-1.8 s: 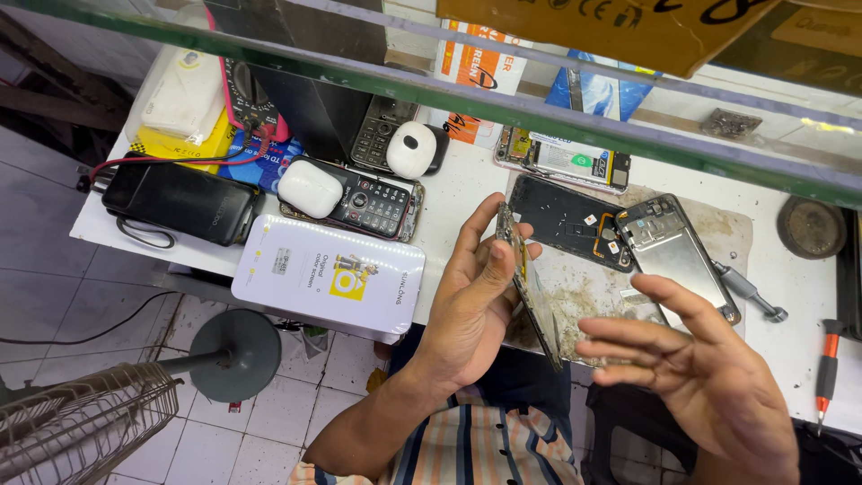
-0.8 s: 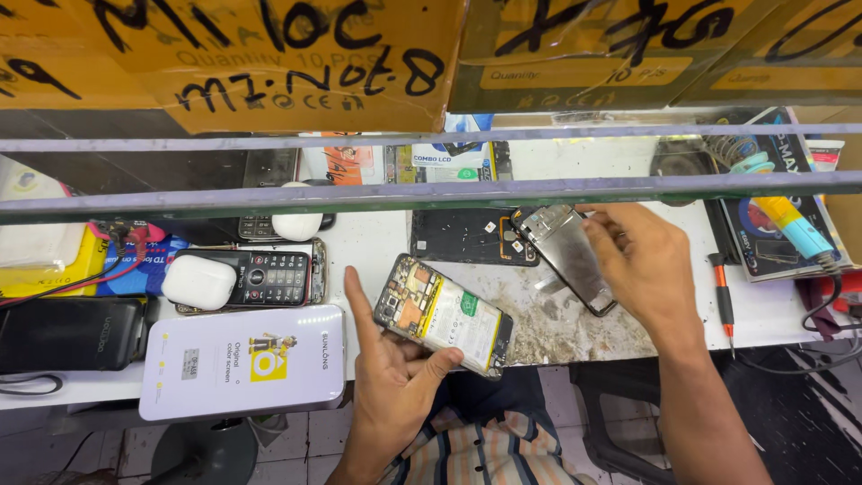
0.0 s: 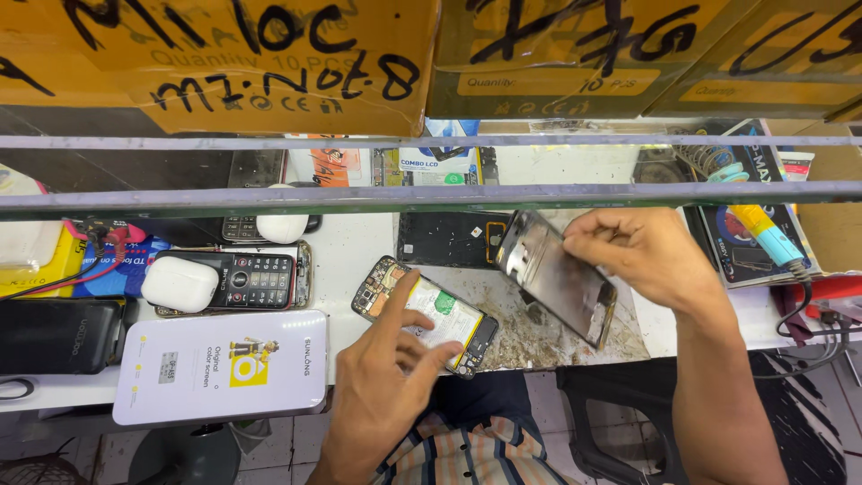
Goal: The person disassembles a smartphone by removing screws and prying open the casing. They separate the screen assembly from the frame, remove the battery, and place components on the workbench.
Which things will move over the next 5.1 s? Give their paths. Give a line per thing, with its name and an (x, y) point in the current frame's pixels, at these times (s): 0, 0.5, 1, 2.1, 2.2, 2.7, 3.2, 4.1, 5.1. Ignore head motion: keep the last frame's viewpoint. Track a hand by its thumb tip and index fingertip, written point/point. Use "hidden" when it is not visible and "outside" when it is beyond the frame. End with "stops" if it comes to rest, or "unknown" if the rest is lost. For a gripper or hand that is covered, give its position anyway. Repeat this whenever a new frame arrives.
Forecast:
opened phone body with battery: (427, 315) (404, 293) stops
metal-backed phone screen assembly: (556, 278) (511, 311) (509, 306) (515, 314) (516, 315) (518, 319) (518, 315) (514, 309) (532, 298)
left hand: (462, 354)/(413, 272) (509, 341)/(493, 243) (497, 296)/(486, 245) (515, 366)/(493, 247) (519, 376)/(492, 250) (522, 385)/(489, 246) (514, 379)/(483, 244) (505, 375)/(482, 245) (517, 284)/(519, 245)
right hand: (571, 243)/(566, 244) (535, 275)/(523, 267) (541, 273)/(555, 247) (524, 287)/(569, 261) (525, 286)/(570, 262) (523, 284)/(563, 252) (522, 282)/(527, 266) (521, 278)/(533, 258) (546, 341)/(562, 272)

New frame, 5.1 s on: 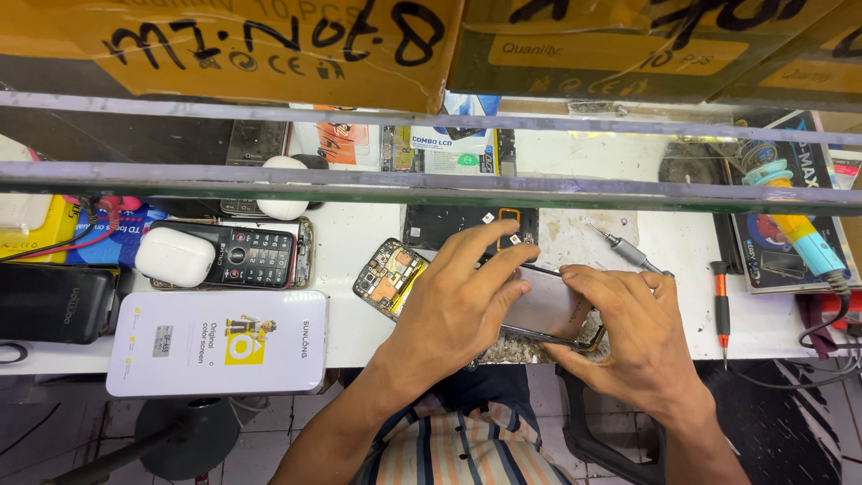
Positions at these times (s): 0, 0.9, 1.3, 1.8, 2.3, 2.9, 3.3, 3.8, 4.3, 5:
metal-backed phone screen assembly: (539, 304) (556, 313) (581, 265) (573, 275) (566, 263) (592, 224) (600, 223) (598, 228) (565, 251) (550, 244)
left hand: (524, 289)/(529, 248) (533, 281)/(546, 251) (515, 292)/(544, 268) (517, 297)/(542, 289) (510, 299)/(525, 241) (387, 266)/(416, 262) (370, 276)/(393, 251) (374, 266)/(373, 231) (332, 441)/(371, 347) (357, 389)/(351, 383)
right hand: (550, 347)/(573, 277) (567, 352)/(600, 279) (585, 307)/(659, 261) (581, 332)/(635, 238) (584, 321)/(627, 227) (588, 276)/(662, 208) (594, 276)/(669, 212) (590, 284)/(658, 207) (554, 314)/(609, 250) (651, 352)/(711, 335)

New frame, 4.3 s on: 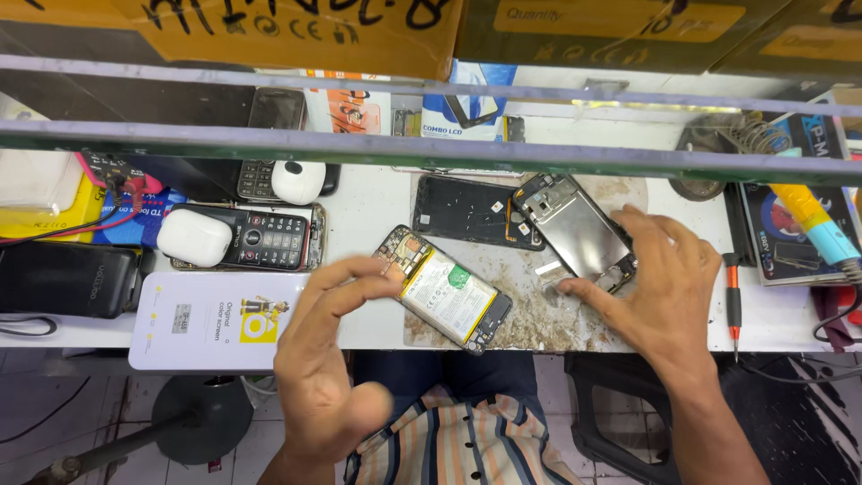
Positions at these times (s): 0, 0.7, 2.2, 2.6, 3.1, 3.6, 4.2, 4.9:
opened phone body with battery: (443, 288) (443, 288) (500, 245) (454, 282) (447, 279) (429, 284) stops
left hand: (346, 389)/(383, 310) (370, 350)/(363, 349) (412, 310)/(419, 291) (379, 306)/(386, 299) (453, 303)/(463, 291) (525, 263)/(540, 242) (533, 238)/(539, 226) (539, 276)/(542, 270)
right hand: (565, 291)/(622, 227) (663, 324)/(725, 307) (498, 280)/(535, 213) (447, 315)/(480, 259) (484, 309)/(496, 286) (598, 261)/(597, 258) (600, 262)/(597, 253) (580, 295)/(563, 283)

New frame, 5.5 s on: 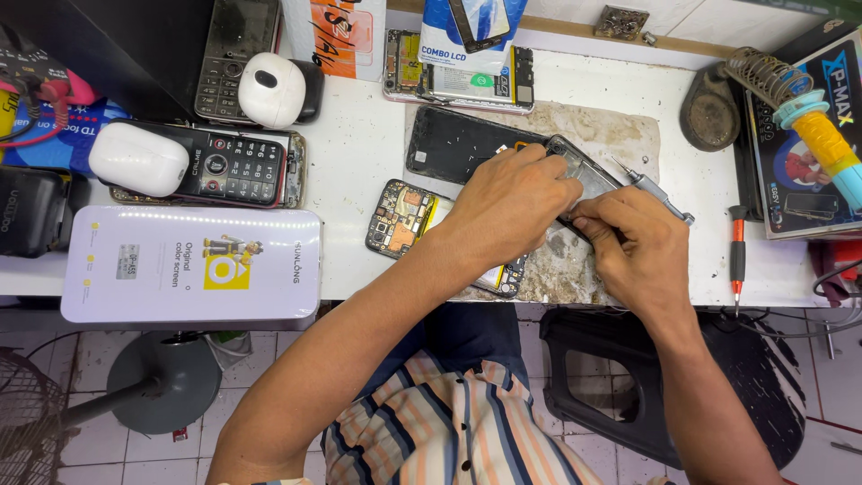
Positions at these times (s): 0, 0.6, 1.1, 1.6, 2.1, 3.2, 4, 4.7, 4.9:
left hand: (546, 212)/(559, 204) (536, 220)/(547, 213) (535, 219)/(547, 210) (531, 217)/(542, 213) (527, 223)/(537, 212) (525, 223)/(537, 213) (540, 203)/(557, 171) (564, 208)/(564, 201) (565, 210)/(562, 202)
right hand: (580, 217)/(581, 211) (569, 218)/(568, 210) (564, 234)/(566, 214) (551, 230)/(559, 221) (559, 232)/(559, 215) (565, 231)/(565, 215) (578, 217)/(564, 205) (581, 214)/(591, 195) (577, 213)/(581, 203)

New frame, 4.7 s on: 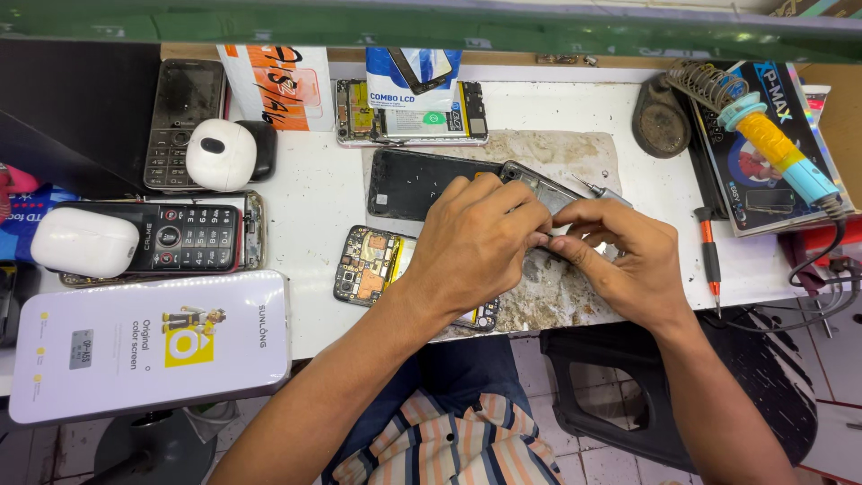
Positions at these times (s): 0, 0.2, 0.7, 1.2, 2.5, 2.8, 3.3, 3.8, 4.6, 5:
metal-backed phone screen assembly: (560, 209) (557, 208) (542, 204) (535, 206) (538, 209) (545, 222) stops
left hand: (540, 236)/(538, 229) (540, 238)/(536, 231) (498, 239)/(513, 231) (501, 236)/(506, 231) (511, 230)/(509, 225) (501, 226)/(505, 227) (500, 224)/(502, 226) stops
right hand: (559, 239)/(566, 218) (555, 238)/(557, 228) (560, 244)/(541, 232) (545, 241)/(533, 236) (541, 247)/(533, 232) (565, 201)/(566, 198) (559, 183)/(567, 186) (551, 187)/(563, 191) (549, 188)/(559, 192) (544, 186)/(558, 190)

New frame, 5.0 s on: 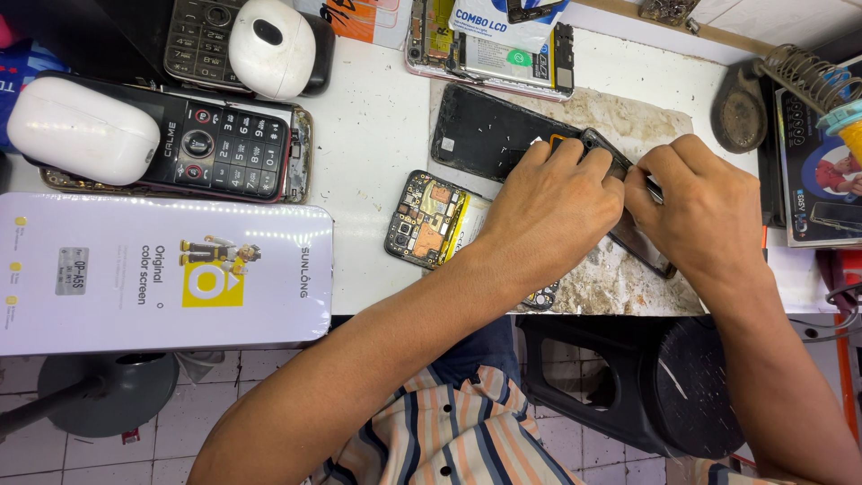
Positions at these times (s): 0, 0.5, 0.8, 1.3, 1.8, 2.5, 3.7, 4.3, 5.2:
metal-backed phone screen assembly: (628, 205) (632, 206) (633, 207) (635, 207) (642, 209) (641, 202) (635, 188) (634, 191) (637, 209)
left hand: (589, 205)/(586, 201) (588, 204)/(585, 198) (588, 204)/(585, 200) (587, 205)/(587, 202) (585, 210)/(590, 209) (582, 222)/(597, 205) (588, 217)/(600, 202) (589, 217)/(594, 205) (589, 208)/(592, 206)
right hand: (633, 169)/(650, 177) (632, 162)/(649, 144) (636, 158)/(654, 140) (649, 171)/(645, 156) (664, 187)/(668, 180) (635, 220)/(666, 189) (628, 228)/(661, 210) (619, 237)/(662, 215) (643, 170)/(648, 164)

